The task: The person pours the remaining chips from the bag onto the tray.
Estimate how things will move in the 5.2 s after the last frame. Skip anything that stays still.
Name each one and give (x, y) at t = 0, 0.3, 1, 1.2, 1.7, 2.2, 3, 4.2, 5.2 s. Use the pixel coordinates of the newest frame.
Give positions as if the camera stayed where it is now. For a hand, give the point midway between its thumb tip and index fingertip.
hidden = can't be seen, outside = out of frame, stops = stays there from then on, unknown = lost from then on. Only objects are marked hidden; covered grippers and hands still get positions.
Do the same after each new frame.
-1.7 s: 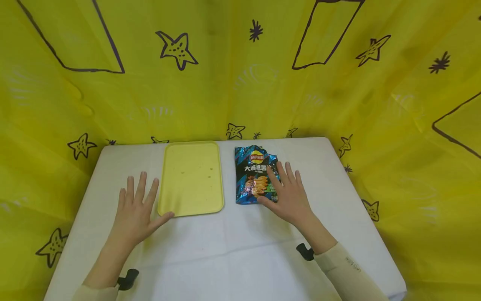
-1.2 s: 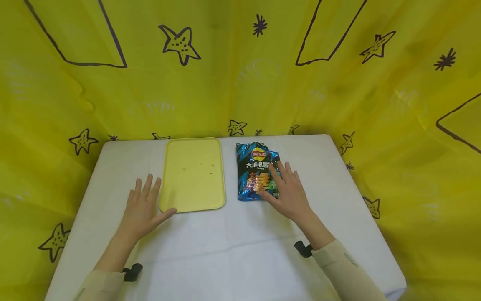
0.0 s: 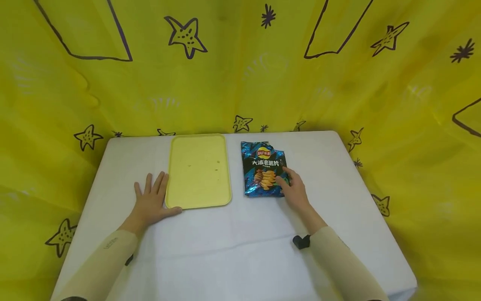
blue Lay's chip bag: (264, 170) (264, 170) (265, 169) (265, 169) (265, 170) (266, 172) (265, 166) (243, 154) (232, 156)
right hand: (284, 172) (296, 171) (292, 174) (291, 175) (292, 172) (291, 174) (292, 167) (274, 150) (257, 146)

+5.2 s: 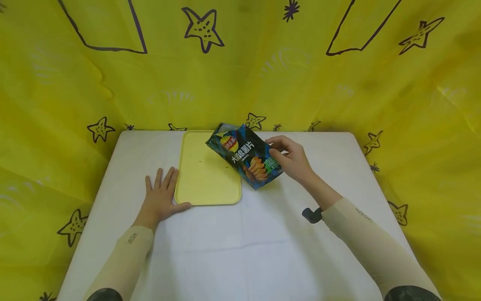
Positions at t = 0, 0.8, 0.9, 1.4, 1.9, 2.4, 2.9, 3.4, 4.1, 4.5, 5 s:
blue Lay's chip bag: (247, 156) (243, 160) (243, 159) (241, 158) (238, 159) (234, 162) stops
right hand: (272, 146) (267, 146) (267, 145) (263, 146) (259, 146) (247, 146) (241, 150) (240, 147) (241, 147) (240, 148) (238, 151)

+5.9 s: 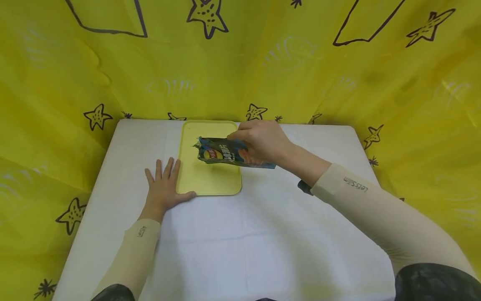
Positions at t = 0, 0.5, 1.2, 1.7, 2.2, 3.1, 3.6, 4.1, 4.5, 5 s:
right hand: (240, 142) (239, 139) (241, 140) (241, 138) (238, 138) (233, 138) stops

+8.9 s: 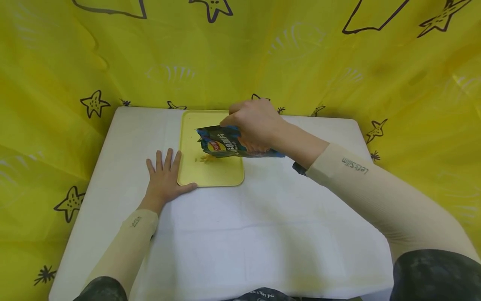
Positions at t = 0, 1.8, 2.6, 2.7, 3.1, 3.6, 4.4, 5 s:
blue Lay's chip bag: (237, 142) (237, 143) (238, 141) (235, 142) (237, 141) (229, 141) (220, 140) (219, 143)
right hand: (234, 131) (234, 132) (235, 128) (235, 127) (234, 128) (227, 123) (215, 124) (212, 128)

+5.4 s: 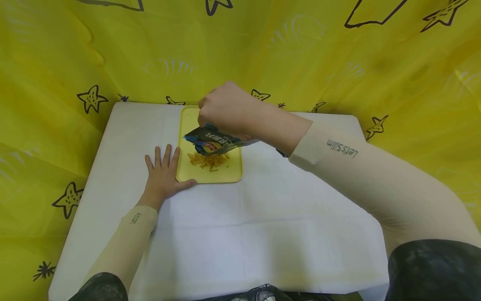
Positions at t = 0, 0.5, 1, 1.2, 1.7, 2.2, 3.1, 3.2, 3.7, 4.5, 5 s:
blue Lay's chip bag: (219, 140) (219, 138) (221, 139) (220, 139) (218, 139) (217, 139) (218, 138) (217, 138) (213, 137) (206, 142) (208, 142)

